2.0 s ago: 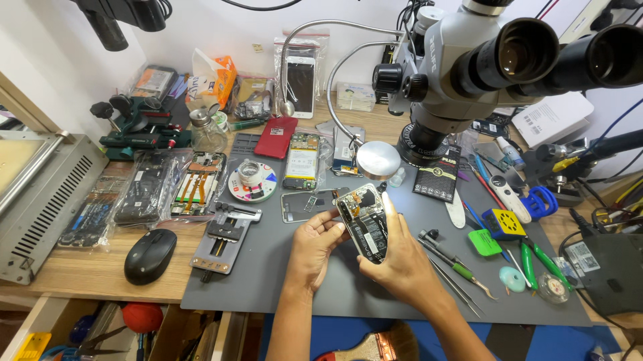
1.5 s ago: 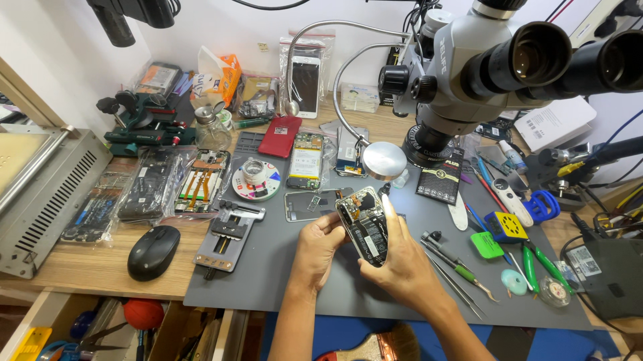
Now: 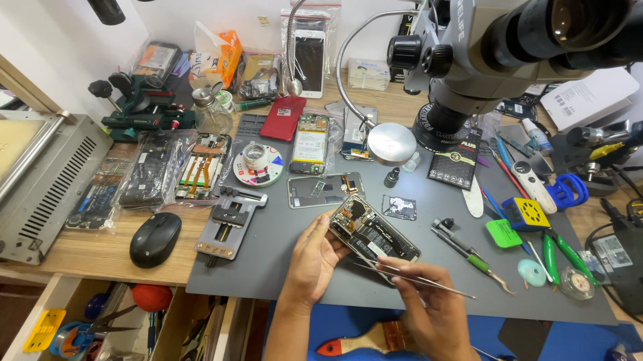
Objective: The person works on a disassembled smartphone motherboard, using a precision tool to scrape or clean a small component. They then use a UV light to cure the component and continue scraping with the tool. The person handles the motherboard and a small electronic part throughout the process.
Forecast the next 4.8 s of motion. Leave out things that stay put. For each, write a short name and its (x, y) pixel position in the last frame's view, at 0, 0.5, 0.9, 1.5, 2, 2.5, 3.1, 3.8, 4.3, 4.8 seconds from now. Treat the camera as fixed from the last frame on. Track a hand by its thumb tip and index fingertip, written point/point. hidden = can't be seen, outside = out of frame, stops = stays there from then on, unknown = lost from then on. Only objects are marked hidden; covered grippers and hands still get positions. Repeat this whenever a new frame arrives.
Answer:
opened smartphone with exposed battery and motherboard: (374, 237) (374, 235) (374, 235) (374, 235) (375, 236) (374, 238) (405, 252) (399, 262) stops
metal tweezers: (417, 280) (396, 278) (394, 277) (395, 277) (394, 281) (409, 255) (422, 252) (383, 238) (398, 226) hidden
tiny metal phone component: hidden hidden hidden hidden hidden hidden (318, 235) (354, 234) (365, 226) (367, 224)
left hand: (325, 218)/(346, 206) (325, 218)/(346, 207) (326, 218)/(347, 206) (326, 218)/(347, 207) (326, 218)/(348, 207) (326, 219)/(347, 207) (321, 234)/(315, 206) (356, 238)/(351, 198) (355, 222)/(364, 222) (360, 228)/(360, 225)
right hand: (400, 282)/(404, 273) (378, 279)/(384, 268) (375, 277)/(381, 266) (376, 277)/(381, 264) (374, 280)/(376, 268) (388, 269)/(409, 225) (410, 286)/(426, 238) (362, 244)/(361, 244) (375, 230)/(367, 234) (377, 230)/(371, 224)

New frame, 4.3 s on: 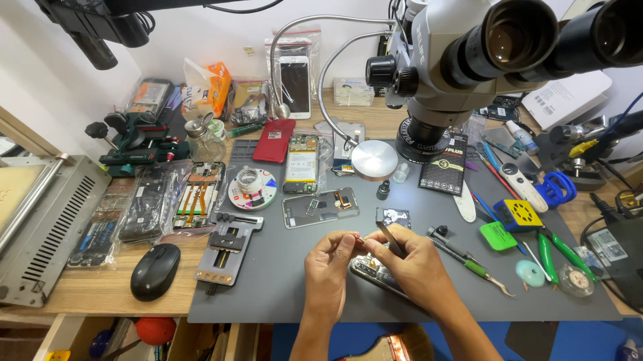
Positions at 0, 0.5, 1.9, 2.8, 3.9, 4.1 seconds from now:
metal tweezers: (391, 239) hidden hidden hidden outside outside
gray precision scraper knife: (482, 356) (482, 356) (482, 356) (482, 356) (472, 348) (482, 355)
tiny metal phone component: (360, 241) (362, 239) (336, 235) stops
left hand: (350, 238)/(358, 237) (355, 243)/(355, 240) (340, 238)/(337, 240) (336, 238)/(336, 235) (336, 241)/(333, 238) (339, 242)/(336, 239)
right hand: (369, 244)/(362, 249) (371, 244)/(365, 238) (435, 323)/(424, 311) (444, 239)/(438, 232) outside outside

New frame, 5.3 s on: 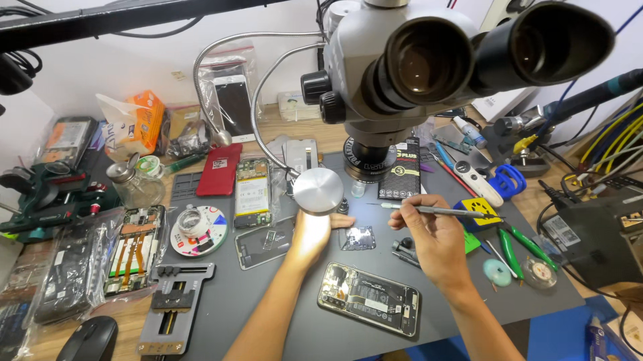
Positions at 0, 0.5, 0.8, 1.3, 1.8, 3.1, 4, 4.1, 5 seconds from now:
gray precision scraper knife: (440, 211) (418, 235) (419, 260) (406, 274) (402, 280) (405, 275) (401, 285) (400, 285) (431, 248)
small glue bottle with black nozzle: (342, 207) (340, 215) (326, 224) (316, 229) (314, 230) (311, 232) (309, 234) (309, 234) (329, 215)
left hand: (326, 201)/(338, 203) (326, 221)/(320, 215) (313, 234)/(305, 228) (303, 243)/(297, 237) (300, 242)/(294, 234) (301, 245)/(296, 240) (300, 244)/(293, 237) (299, 244)/(293, 236) (308, 206)/(313, 202)
right hand: (405, 208)/(406, 205) (394, 228)/(387, 224) (383, 249)/(377, 243) (373, 261)/(370, 256) (368, 264)/(365, 259) (374, 265)/(369, 260) (370, 269)/(368, 266) (369, 270)/(367, 265) (407, 237)/(401, 232)

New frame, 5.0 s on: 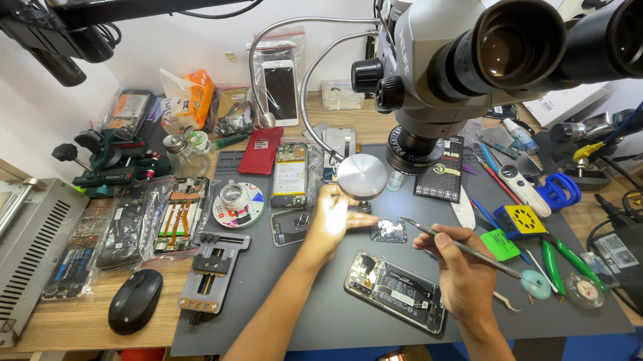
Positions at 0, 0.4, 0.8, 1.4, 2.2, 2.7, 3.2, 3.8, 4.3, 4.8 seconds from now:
gray precision scraper knife: (467, 250) (467, 253) (461, 259) (447, 284) (444, 291) (442, 292) (442, 292) (441, 293) (443, 291) (443, 277)
tiny metal phone component: hidden hidden hidden (362, 230) (371, 248) (371, 251) (371, 251) (372, 252) (371, 252) (383, 266)
left hand: (342, 196)/(346, 193) (348, 191)/(347, 190) (354, 214)/(356, 215) (362, 236)/(363, 234) (370, 254)/(370, 252) (370, 256)/(368, 256) (372, 257)/(368, 258) (372, 257)/(369, 258) (372, 258)/(368, 258) (384, 272)/(376, 271)
right hand: (441, 237)/(435, 232) (439, 237)/(433, 232) (432, 243)/(428, 236) (402, 257)/(405, 251) (402, 265)/(399, 255) (398, 267)/(395, 258) (398, 267)/(395, 259) (397, 267)/(393, 260) (401, 267)/(397, 258) (409, 258)/(398, 242)

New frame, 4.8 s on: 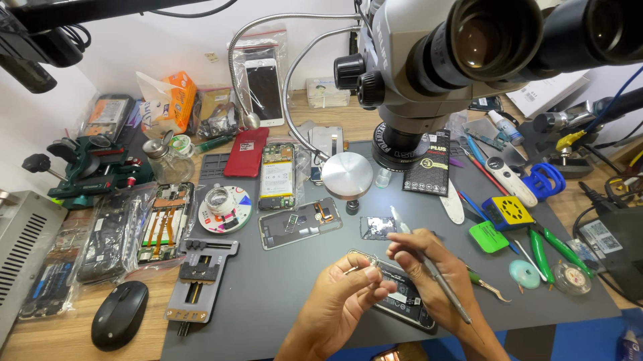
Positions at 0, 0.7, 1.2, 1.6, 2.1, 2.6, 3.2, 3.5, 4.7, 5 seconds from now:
gray precision scraper knife: (434, 273) (431, 286) (439, 292) (431, 304) (426, 306) stops
tiny metal phone component: (374, 264) (380, 264) (348, 253) (351, 252) stops
left hand: (375, 270)/(367, 269) (370, 262)/(376, 272) (343, 256)/(340, 255) (344, 257)/(336, 248) (351, 262)/(341, 251) stops
right hand: (400, 255)/(388, 239) (391, 268)/(385, 266) (399, 269)/(399, 255) (389, 277)/(386, 267) (381, 280)/(377, 268) stops

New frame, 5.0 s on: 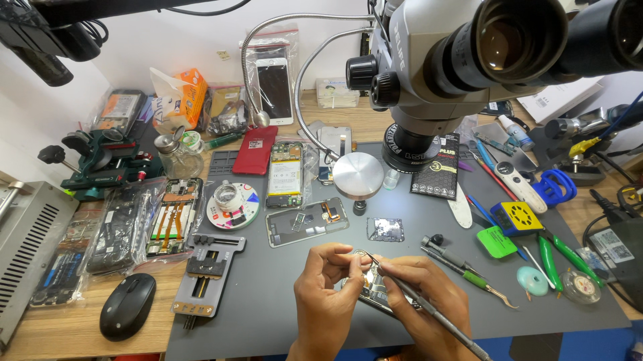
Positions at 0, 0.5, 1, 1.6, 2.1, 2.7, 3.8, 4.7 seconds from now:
gray precision scraper knife: (430, 309) (430, 309) (432, 309) (446, 302) (428, 300) (435, 299) (444, 280) (440, 290)
tiny metal phone component: (362, 253) (362, 253) (362, 253) (364, 254) (373, 259) (383, 262) (364, 247) (365, 249)
left hand: (360, 263)/(351, 254) (360, 263)/(351, 252) (360, 264)/(351, 253) (355, 255)/(345, 245) (367, 265)/(356, 255) (376, 266)/(375, 260) (354, 247)/(358, 252) (357, 250)/(360, 253)
right hand: (388, 280)/(383, 268) (388, 281)/(381, 270) (387, 281)/(382, 269) (400, 273)/(396, 261) (392, 272)/(388, 264) (397, 264)/(392, 267) (398, 263)/(397, 254) (388, 265)/(389, 256)

